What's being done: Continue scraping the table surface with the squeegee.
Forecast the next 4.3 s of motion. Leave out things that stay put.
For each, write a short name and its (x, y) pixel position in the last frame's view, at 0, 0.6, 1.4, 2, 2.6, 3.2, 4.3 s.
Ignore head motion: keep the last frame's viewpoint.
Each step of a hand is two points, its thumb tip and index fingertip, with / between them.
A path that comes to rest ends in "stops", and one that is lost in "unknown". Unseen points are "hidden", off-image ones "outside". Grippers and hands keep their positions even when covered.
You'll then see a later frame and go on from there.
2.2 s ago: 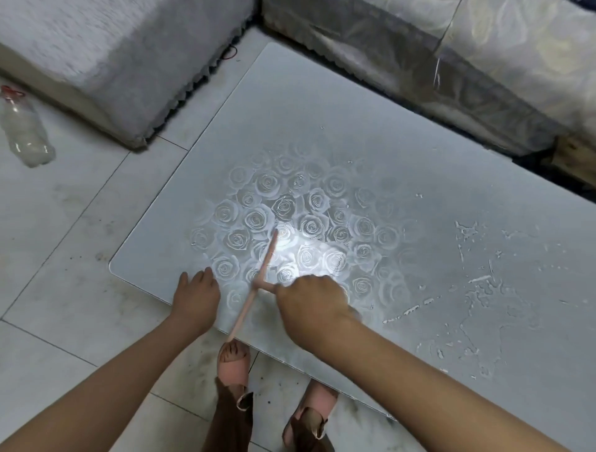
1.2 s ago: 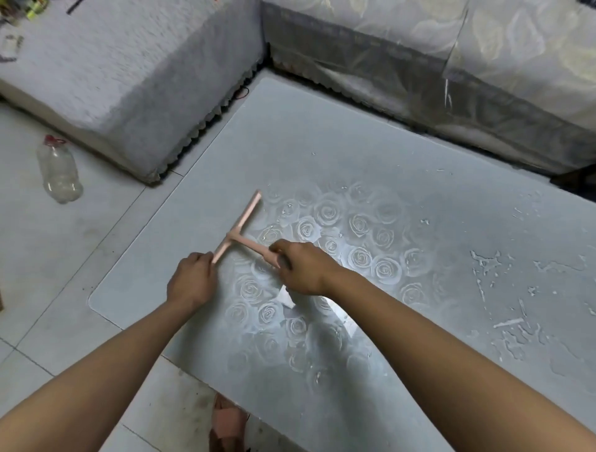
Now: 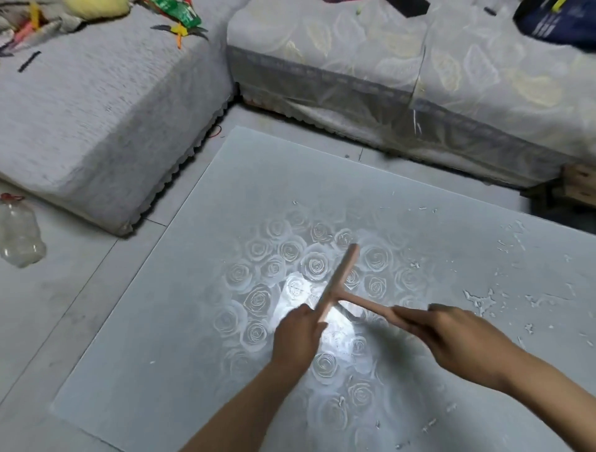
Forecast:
pink squeegee: (336, 292) (155, 322) (225, 363) (292, 379) (359, 395) (320, 343) (205, 202)
left hand: (320, 317)/(316, 310) (128, 369)/(133, 351) outside/(116, 419) (180, 403)/(193, 371) (219, 397)/(227, 365) (218, 368)/(226, 329) (180, 251)/(194, 238)
right hand: (401, 321)/(378, 304) (195, 347)/(188, 332) (283, 366)/(238, 342) (358, 394)/(309, 362) (398, 401)/(339, 367) (376, 347)/(344, 327) (246, 202)/(227, 197)

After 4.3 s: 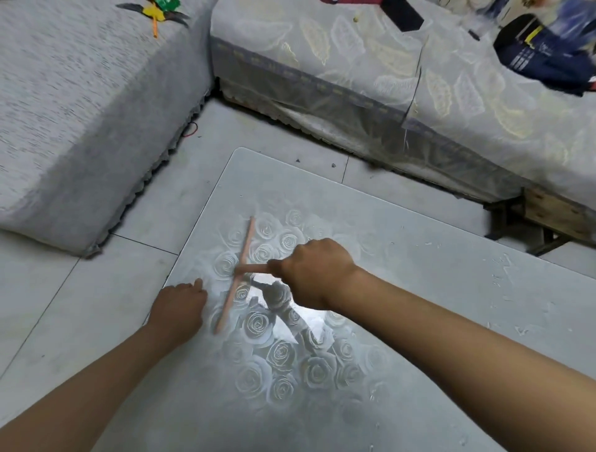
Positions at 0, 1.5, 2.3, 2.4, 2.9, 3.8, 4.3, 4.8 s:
pink squeegee: (240, 269) (312, 214) (248, 197) (201, 195) (217, 212) (272, 259) (351, 259) (422, 270)
left hand: (192, 305)/(203, 285) (239, 270)/(214, 226) (201, 253)/(204, 218) (189, 250)/(186, 218) (175, 269)/(174, 261) (193, 295)/(195, 270) (278, 283)/(282, 256) (327, 271)/(334, 249)
right hand: (288, 270)/(261, 260) (368, 216)/(352, 212) (278, 186)/(266, 185) (249, 182)/(237, 183) (255, 208)/(240, 205) (331, 280)/(306, 260) (402, 263)/(371, 248) (468, 286)/(443, 273)

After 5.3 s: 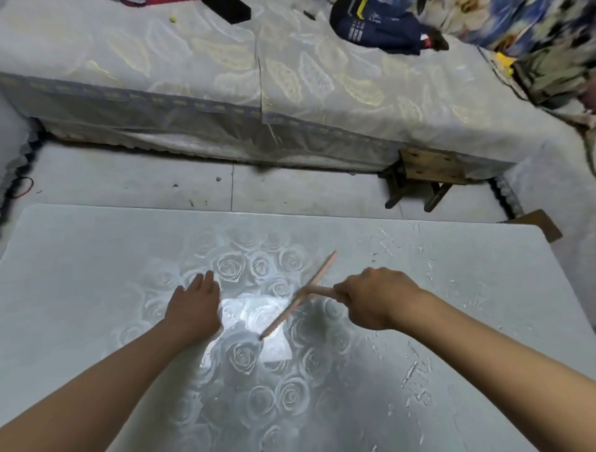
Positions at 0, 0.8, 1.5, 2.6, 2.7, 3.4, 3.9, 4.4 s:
pink squeegee: (306, 290) (305, 249) (303, 261) (303, 345) (303, 341) outside outside outside
left hand: (216, 303)/(218, 275) (214, 296)/(220, 273) (213, 296)/(218, 273) (231, 431)/(234, 405) outside/(234, 435) outside outside outside
right hand: (342, 287)/(319, 280) (342, 278)/(316, 256) (331, 274)/(312, 256) (356, 353)/(336, 345) (354, 350)/(336, 343) outside outside outside

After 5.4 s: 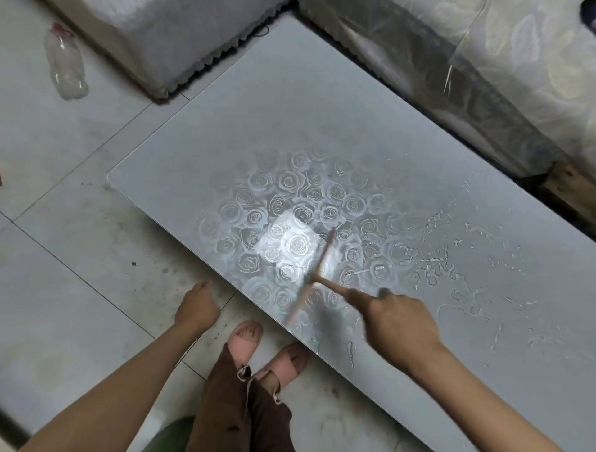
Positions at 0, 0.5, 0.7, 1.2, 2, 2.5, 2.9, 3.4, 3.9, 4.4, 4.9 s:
pink squeegee: (315, 278) (332, 289) (296, 285) (308, 230) (347, 221) (362, 220) (469, 218) (535, 233) (548, 241) (562, 289) (540, 388)
left hand: (207, 305)/(207, 282) (214, 296)/(223, 266) (229, 289)/(238, 262) (255, 261)/(263, 243) (272, 234)/(276, 231) (296, 228)/(294, 225) (358, 232)/(353, 222) (418, 219)/(422, 193) (428, 209)/(420, 195) (427, 218)/(418, 199) (435, 289)/(452, 263)
right hand: (360, 302)/(333, 283) (380, 311)/(353, 285) (352, 309)/(327, 291) (364, 252)/(342, 239) (400, 256)/(388, 246) (404, 247)/(393, 239) (514, 247)/(501, 240) outside outside outside outside

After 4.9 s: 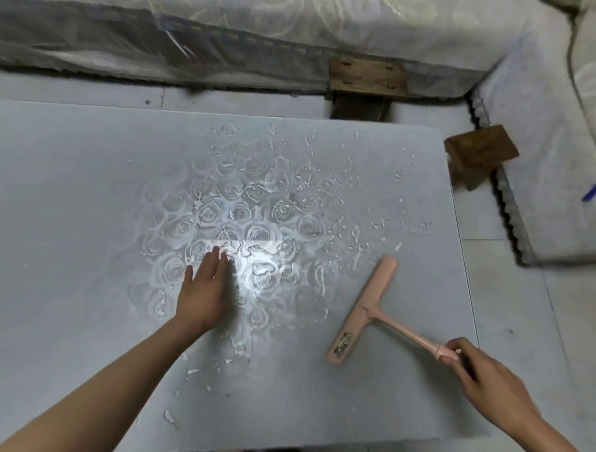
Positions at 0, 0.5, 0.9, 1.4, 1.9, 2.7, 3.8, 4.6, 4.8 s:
pink squeegee: (369, 309) (319, 351) (361, 384) (442, 419) (417, 396) (438, 369) (322, 351) (371, 403) (288, 388)
left hand: (219, 288)/(221, 247) (230, 346)/(238, 305) (216, 361)/(229, 317) (270, 384)/(286, 341) (309, 384)/(307, 354) (304, 380)/(307, 348) (239, 438)/(232, 412) outside/(245, 433) outside/(246, 438)
right hand: (442, 356)/(448, 360) (380, 394)/(379, 385) (425, 425)/(432, 426) outside (487, 441)/(490, 434) (526, 405)/(532, 403) (385, 367)/(389, 361) (438, 440)/(437, 427) (344, 408)/(339, 382)

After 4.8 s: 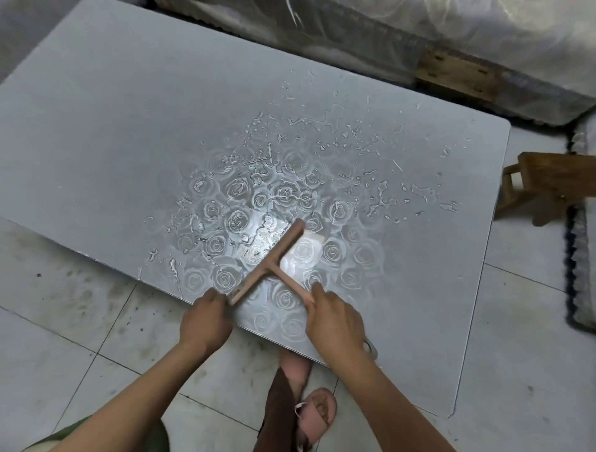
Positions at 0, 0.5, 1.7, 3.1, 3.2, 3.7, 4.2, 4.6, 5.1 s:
pink squeegee: (270, 265) (468, 345) (471, 246) (370, 160) (401, 151) (357, 135) (515, 132) (442, 119) (424, 120)
left hand: (218, 317)/(222, 303) (308, 278)/(312, 252) (342, 248)/(354, 228) (331, 258)/(325, 239) (328, 256)/(325, 239) (331, 239)/(328, 238) (380, 202)/(365, 185) (393, 207)/(380, 204) (390, 209)/(375, 200)
right hand: (309, 300)/(314, 285) (512, 414)/(531, 435) (517, 280)/(521, 275) (420, 163)/(422, 163) (446, 156)/(460, 154) (419, 141)/(426, 140) (590, 129)/outside (490, 115)/(485, 115) (464, 118)/(454, 116)

